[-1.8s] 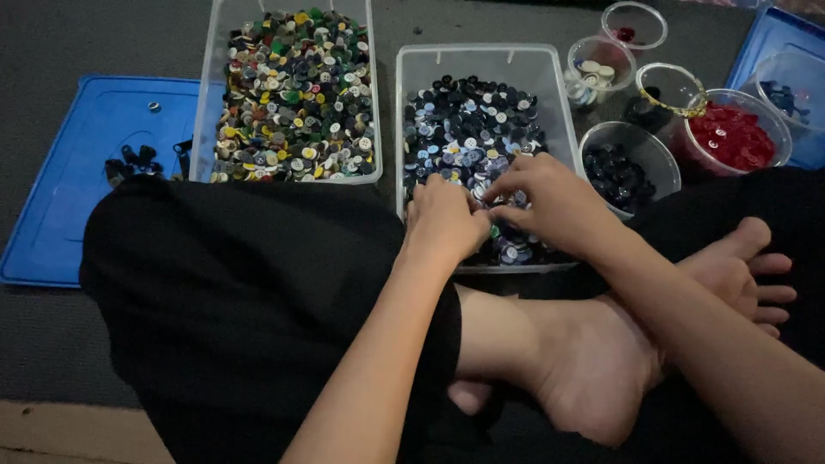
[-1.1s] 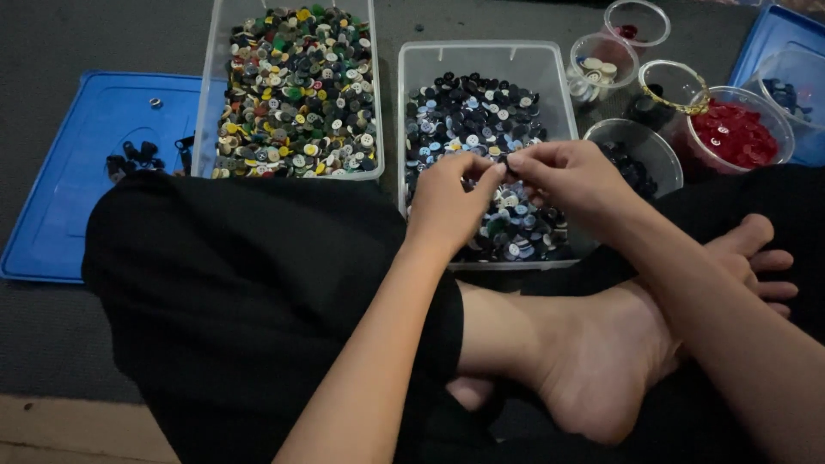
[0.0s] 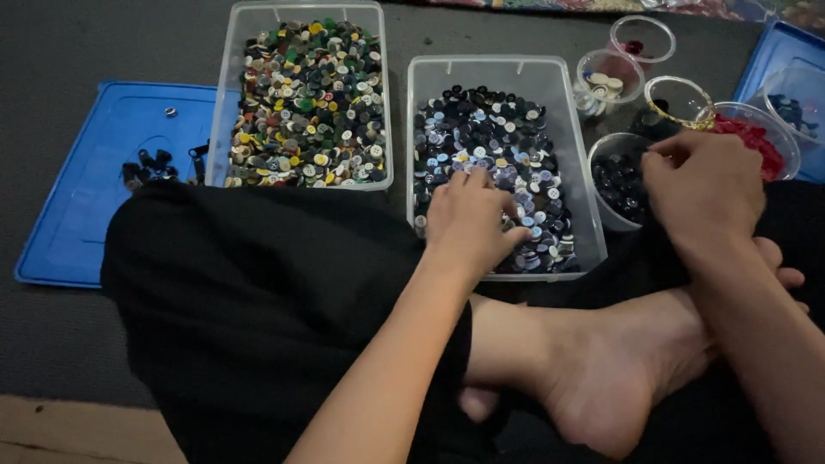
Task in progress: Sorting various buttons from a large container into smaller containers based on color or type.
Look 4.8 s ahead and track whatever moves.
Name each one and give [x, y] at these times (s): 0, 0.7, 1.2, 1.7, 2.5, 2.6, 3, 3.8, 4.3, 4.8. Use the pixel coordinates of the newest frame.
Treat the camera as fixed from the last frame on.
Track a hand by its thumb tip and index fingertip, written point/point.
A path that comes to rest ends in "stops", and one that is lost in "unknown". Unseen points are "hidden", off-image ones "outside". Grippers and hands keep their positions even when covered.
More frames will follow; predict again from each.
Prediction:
left hand: [522, 231]/[507, 216] [470, 170]/[471, 170] [477, 184]/[479, 166] [496, 182]/[498, 164] [497, 177]/[491, 162] [504, 176]/[500, 162] [512, 187]/[504, 176] [512, 202]/[512, 200] [521, 190]/[521, 176] [485, 214]/[495, 206]
right hand: [657, 161]/[660, 155] [500, 221]/[499, 210] [520, 169]/[517, 184] [514, 166]/[515, 183] [513, 185]/[508, 198] [515, 184]/[510, 199] [605, 162]/[608, 157] [567, 240]/[565, 233] [550, 193]/[556, 176] [558, 217]/[566, 188]

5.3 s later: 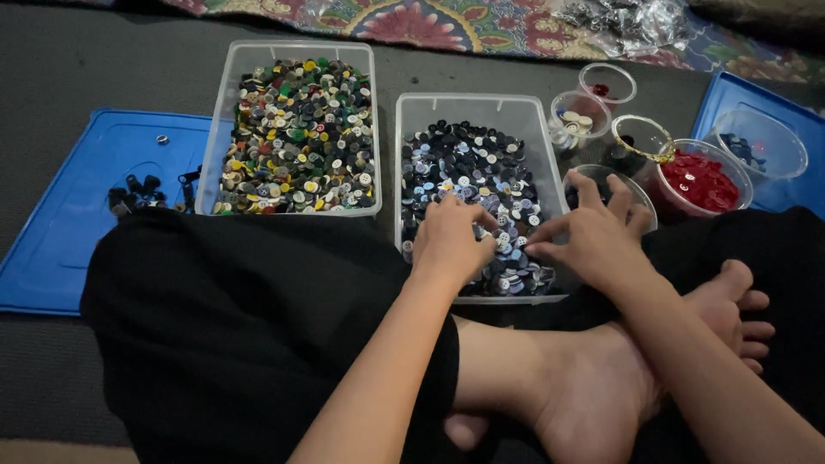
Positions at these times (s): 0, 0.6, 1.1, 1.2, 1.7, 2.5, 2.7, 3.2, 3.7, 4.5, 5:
left hand: [487, 242]/[491, 235] [520, 259]/[515, 253] [511, 264]/[505, 255] [513, 266]/[503, 255] [514, 214]/[508, 210] [480, 215]/[483, 214] [496, 239]/[495, 229] [486, 234]/[485, 231] [493, 223]/[487, 215] [499, 201]/[501, 196] [404, 199]/[409, 191]
right hand: [533, 251]/[532, 244] [574, 201]/[587, 189] [540, 258]/[532, 249] [541, 258]/[539, 252] [523, 218]/[528, 205] [582, 187]/[576, 173] [555, 204]/[551, 186] [526, 251]/[521, 245] [521, 215]/[528, 208] [517, 202]/[517, 180] [580, 184]/[594, 170]

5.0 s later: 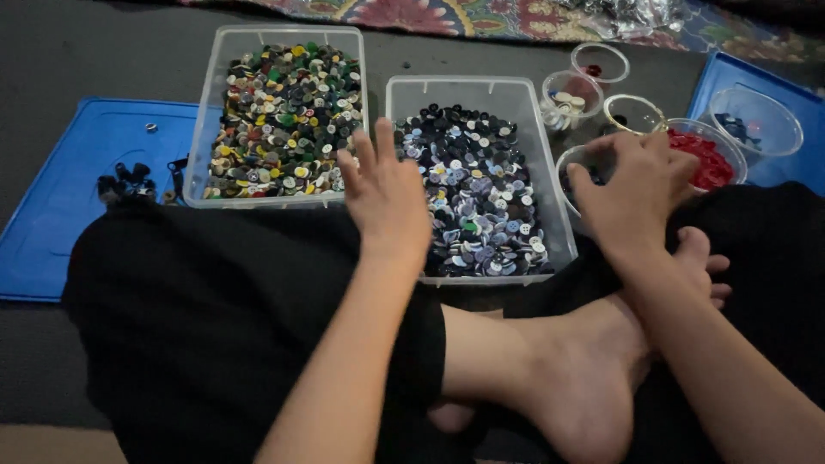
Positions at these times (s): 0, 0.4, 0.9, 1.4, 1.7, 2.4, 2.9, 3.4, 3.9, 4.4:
left hand: [397, 188]/[403, 179] [385, 184]/[391, 180] [470, 159]/[471, 162] [473, 180]/[478, 167] [475, 187]/[477, 166] [449, 181]/[458, 163] [450, 196]/[448, 190] [466, 177]/[458, 176] [444, 185]/[444, 179] [453, 201]/[437, 188]
right hand: [576, 170]/[590, 155] [485, 214]/[480, 199] [502, 167]/[482, 167] [491, 181]/[488, 176] [493, 181]/[490, 175] [585, 146]/[595, 143] [602, 160]/[622, 136] [502, 180]/[495, 164] [525, 157]/[524, 157] [510, 173]/[506, 168]

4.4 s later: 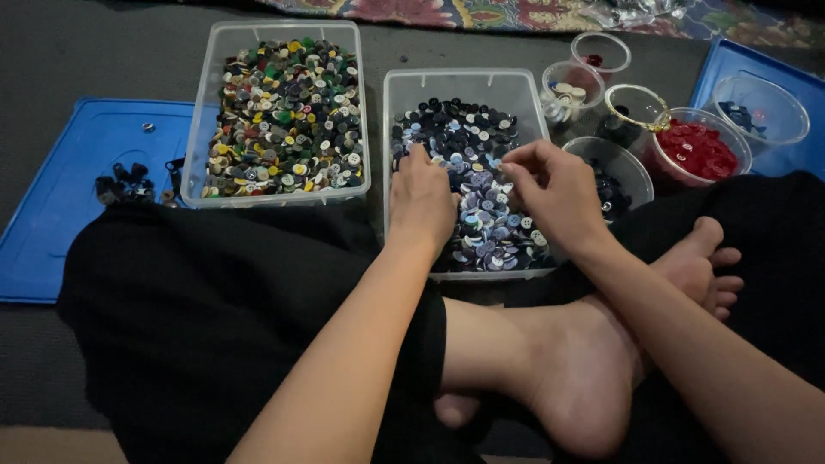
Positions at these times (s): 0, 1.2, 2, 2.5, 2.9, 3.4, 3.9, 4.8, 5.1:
left hand: [451, 198]/[436, 186] [496, 169]/[494, 182] [461, 192]/[456, 180] [463, 190]/[457, 189] [482, 167]/[473, 176] [475, 169]/[459, 162] [479, 168]/[465, 161] [438, 150]/[441, 142] [462, 174]/[462, 176]
right hand: [508, 169]/[504, 164] [556, 149]/[556, 159] [532, 174]/[517, 158] [498, 197]/[490, 192] [516, 149]/[506, 137] [492, 161]/[490, 153] [500, 156]/[492, 164] [574, 128]/[561, 121] [594, 156]/[593, 145]

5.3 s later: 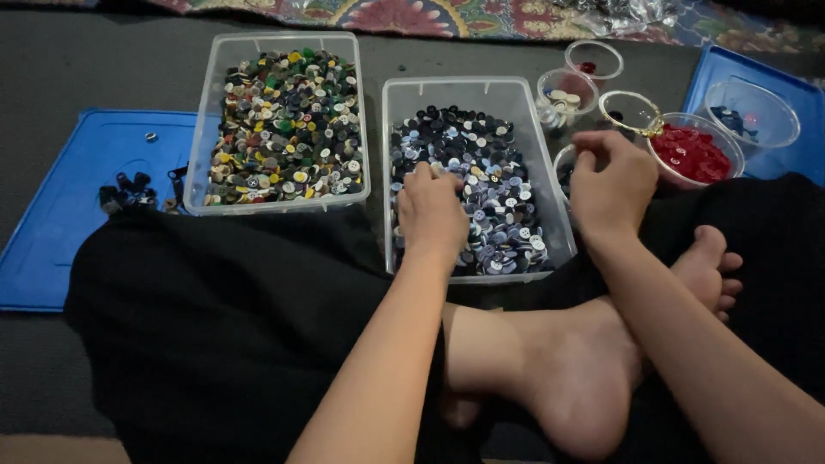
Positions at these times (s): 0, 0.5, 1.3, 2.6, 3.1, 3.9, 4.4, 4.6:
left hand: [451, 203]/[459, 193] [470, 201]/[469, 197] [485, 177]/[476, 193] [466, 170]/[465, 179] [475, 210]/[472, 202] [460, 205]/[463, 194] [464, 189]/[461, 189] [470, 174]/[466, 173]
right hand: [588, 159]/[575, 143] [526, 195]/[526, 181] [523, 219]/[524, 214] [536, 156]/[537, 150] [533, 166]/[529, 153] [482, 217]/[482, 208] [493, 184]/[497, 183] [491, 174]/[496, 168]

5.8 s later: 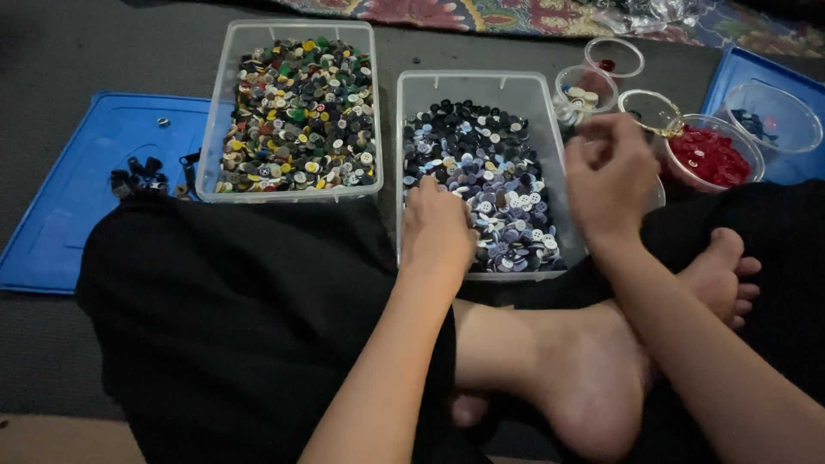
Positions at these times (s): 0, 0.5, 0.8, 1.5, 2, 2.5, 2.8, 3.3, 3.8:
left hand: [473, 235]/[462, 229] [445, 237]/[446, 221] [450, 242]/[438, 205] [471, 171]/[467, 165] [493, 176]/[479, 164] [489, 187]/[488, 183] [492, 185]/[494, 180] [481, 181]/[485, 178] [479, 180]/[483, 178]
right hand: [577, 147]/[581, 131] [484, 233]/[469, 218] [474, 235]/[476, 227] [499, 170]/[495, 165] [507, 173]/[497, 167] [503, 171]/[497, 169] [591, 135]/[583, 141] [608, 152]/[608, 163] [605, 127]/[610, 157]

